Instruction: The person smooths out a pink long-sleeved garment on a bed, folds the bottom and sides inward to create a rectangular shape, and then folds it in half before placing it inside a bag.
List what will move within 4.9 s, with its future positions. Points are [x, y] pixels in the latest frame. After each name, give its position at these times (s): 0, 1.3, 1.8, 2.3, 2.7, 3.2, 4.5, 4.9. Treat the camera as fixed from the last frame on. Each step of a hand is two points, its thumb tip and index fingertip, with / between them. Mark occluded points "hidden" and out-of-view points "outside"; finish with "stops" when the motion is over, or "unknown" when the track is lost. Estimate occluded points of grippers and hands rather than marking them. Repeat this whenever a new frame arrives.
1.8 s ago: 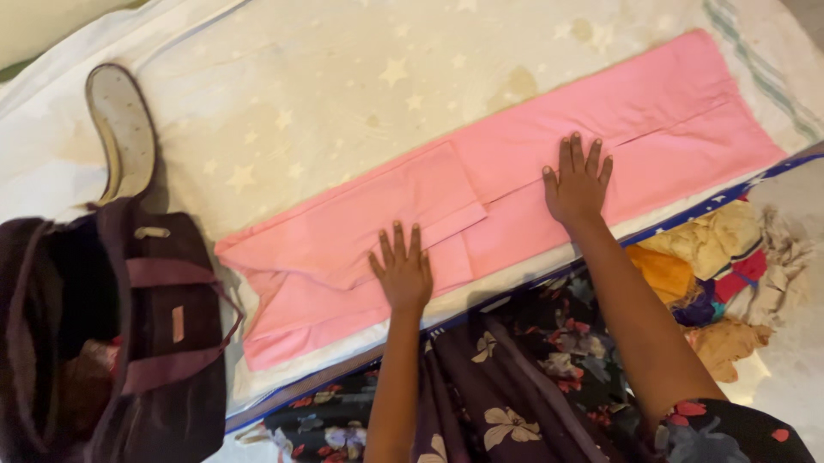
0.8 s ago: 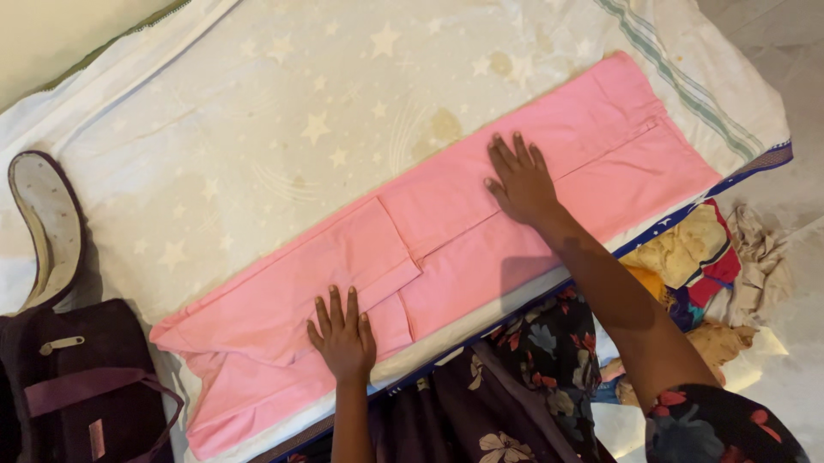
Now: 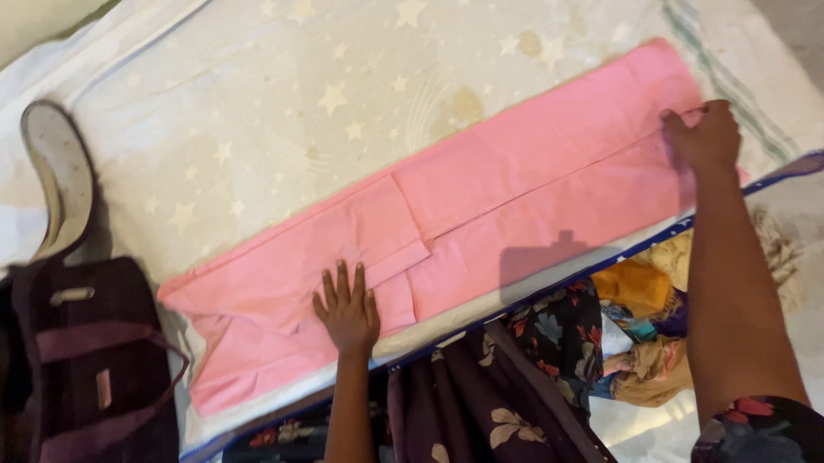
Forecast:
pink embroidered garment: [451, 231] [313, 288] [322, 285] [325, 282] [323, 281] [316, 279] [394, 246] [404, 250]
left hand: [368, 290]/[359, 264] [250, 375]/[253, 343] [257, 374]/[248, 362] [243, 385]/[229, 376] [259, 375]/[211, 415] [245, 376]/[202, 400] [392, 350]/[364, 325] [400, 355]/[374, 327]
right hand: [666, 119]/[709, 107] [249, 281]/[245, 255] [338, 311]/[324, 284] [449, 278]/[464, 258] [443, 272]/[462, 253] [420, 223]/[432, 208] [324, 308]/[311, 278] [294, 292]/[276, 264]

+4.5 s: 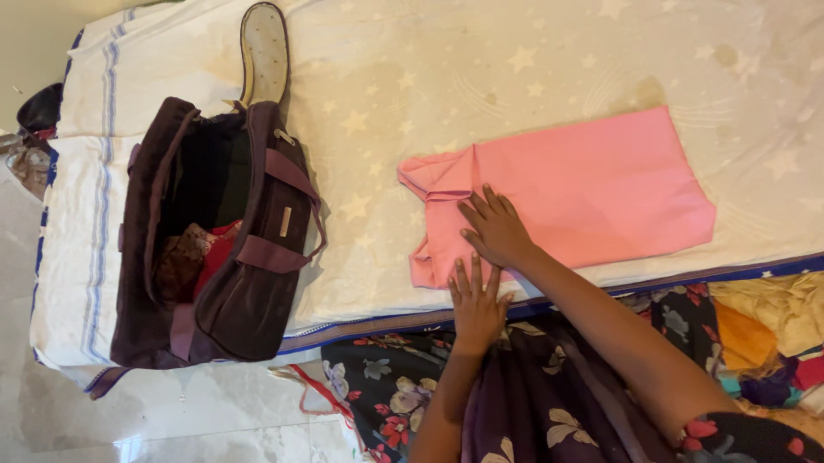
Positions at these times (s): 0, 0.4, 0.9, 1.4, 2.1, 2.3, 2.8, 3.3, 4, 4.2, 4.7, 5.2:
left hand: [511, 294]/[496, 260] [518, 301]/[504, 266] [455, 269]/[433, 250] [459, 264]/[437, 236] [444, 268]/[427, 234] [440, 267]/[425, 237] [422, 169]/[417, 172] [423, 161]/[418, 167] [409, 161]/[400, 158] [411, 163]/[402, 154] [489, 196]/[482, 172] [500, 207]/[496, 181]
right hand: [466, 232]/[463, 202] [439, 212]/[434, 181] [453, 224]/[452, 191] [462, 289]/[467, 244] [466, 288]/[457, 246] [465, 289]/[457, 247] [450, 287]/[437, 253] [444, 283]/[431, 262] [445, 286]/[428, 267] [439, 288]/[426, 266] [507, 216]/[511, 186] [509, 214]/[507, 185]

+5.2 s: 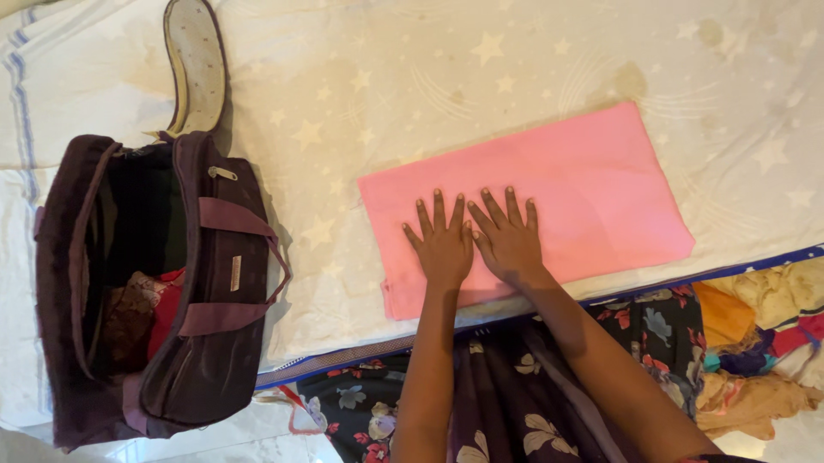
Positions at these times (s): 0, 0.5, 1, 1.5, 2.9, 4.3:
left hand: [468, 223]/[460, 195] [467, 224]/[459, 197] [466, 223]/[459, 196] [459, 238]/[447, 210] [420, 316]/[430, 289] [575, 286]/[584, 272]
right hand: [477, 232]/[473, 201] [516, 213]/[518, 180] [568, 190]/[573, 160] [687, 200]/[695, 173] [702, 257]/[699, 253] [659, 272]/[669, 272]

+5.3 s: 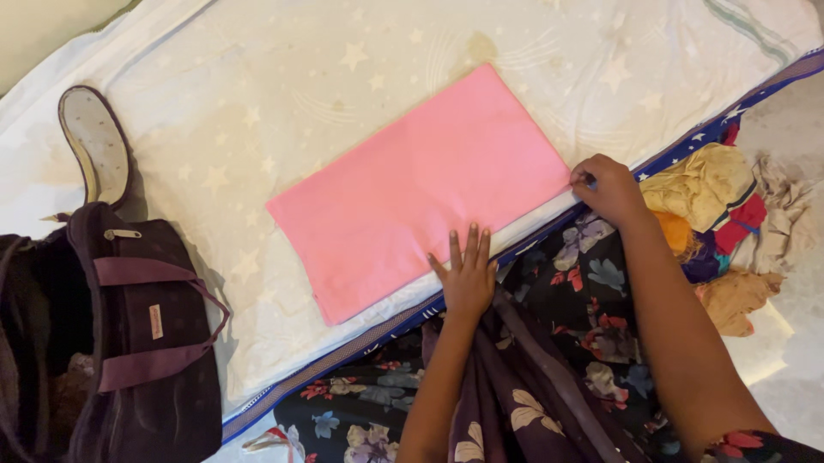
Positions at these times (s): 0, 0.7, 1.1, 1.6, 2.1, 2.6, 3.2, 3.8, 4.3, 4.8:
pink embroidered garment: [416, 193] [419, 185] [424, 186] [429, 185] [428, 189] [434, 181] [432, 182] [438, 191] stops
left hand: [493, 262]/[482, 232] [383, 256]/[367, 236] [380, 269]/[355, 244] [321, 319]/[293, 312] [329, 324]/[310, 324] [337, 318]/[336, 324] [336, 298]/[306, 292] [368, 279]/[344, 258] stops
right hand: [577, 186]/[577, 176] [428, 224]/[416, 199] [409, 234]/[412, 193] [565, 180]/[585, 146] [419, 288]/[407, 255] [361, 323]/[348, 308] [384, 276]/[377, 242] [339, 221]/[328, 186] [505, 107]/[521, 75] [550, 188]/[573, 173]

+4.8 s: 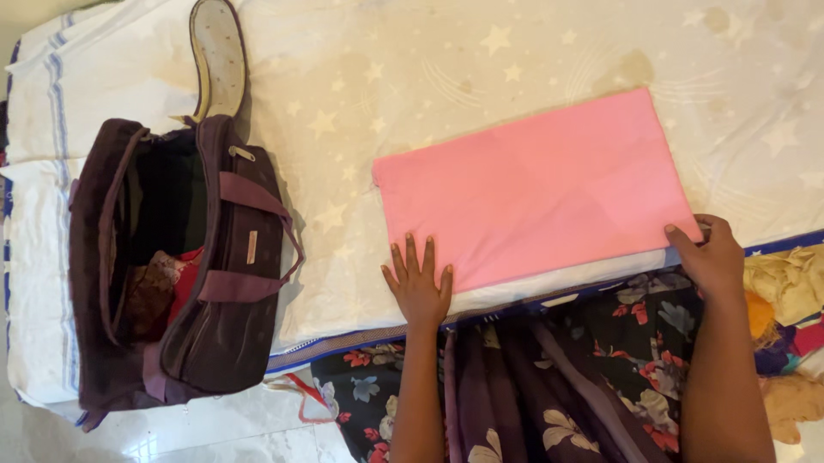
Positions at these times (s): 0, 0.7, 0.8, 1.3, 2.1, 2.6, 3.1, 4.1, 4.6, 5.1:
pink embroidered garment: [530, 193] [544, 184] [540, 180] [535, 192] [533, 192] [515, 192] [465, 203] [526, 190] [529, 195] [535, 200]
left hand: [448, 266]/[429, 239] [525, 279]/[499, 243] [487, 239]/[463, 211] [386, 156]/[372, 158] [382, 167]/[371, 165] [518, 276]/[489, 239] [473, 308]/[468, 297] [445, 278]/[424, 254] [419, 287]/[387, 289] [429, 267]/[412, 259]
right hand: [670, 229]/[698, 222] [688, 214]/[704, 210] [700, 213]/[707, 209] [723, 224]/[703, 223] [684, 228]/[691, 217] [625, 194]/[629, 176] [433, 285]/[420, 276] [699, 220]/[720, 211] [569, 227]/[586, 202] [568, 197]/[597, 166]

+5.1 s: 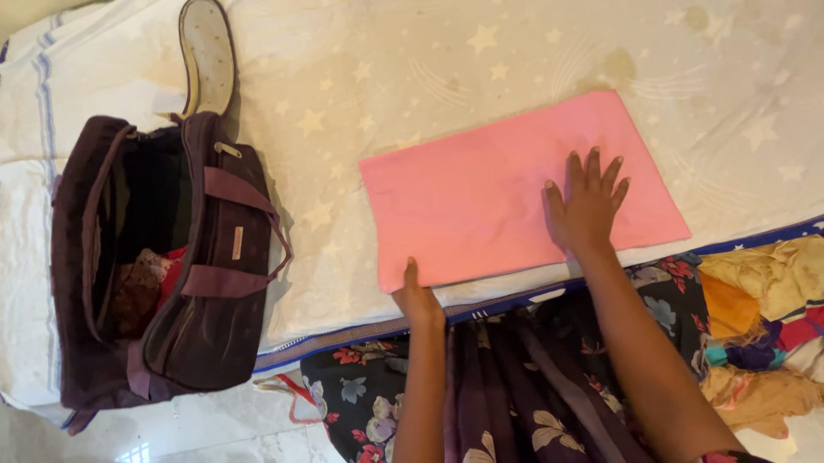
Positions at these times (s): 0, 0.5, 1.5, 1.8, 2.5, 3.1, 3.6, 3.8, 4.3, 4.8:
pink embroidered garment: [518, 193] [508, 198] [553, 181] [569, 188] [579, 181] [577, 188] [572, 188] [536, 186] [449, 227] [477, 216]
left hand: [412, 261]/[396, 254] [386, 277]/[380, 264] [570, 199]/[571, 171] [651, 253]/[640, 202] [670, 239]/[660, 189] [495, 122]/[475, 116] [499, 135]/[486, 136] [455, 146]/[447, 149] [374, 281]/[371, 281] [442, 292]/[432, 291]
right hand: [546, 188]/[573, 156] [550, 169]/[571, 136] [605, 228]/[567, 212] [672, 238]/[635, 226] [693, 237]/[646, 210] [577, 274]/[587, 269] [576, 265]/[580, 265] [560, 254]/[566, 250] [504, 273]/[529, 240] [567, 220]/[577, 202]

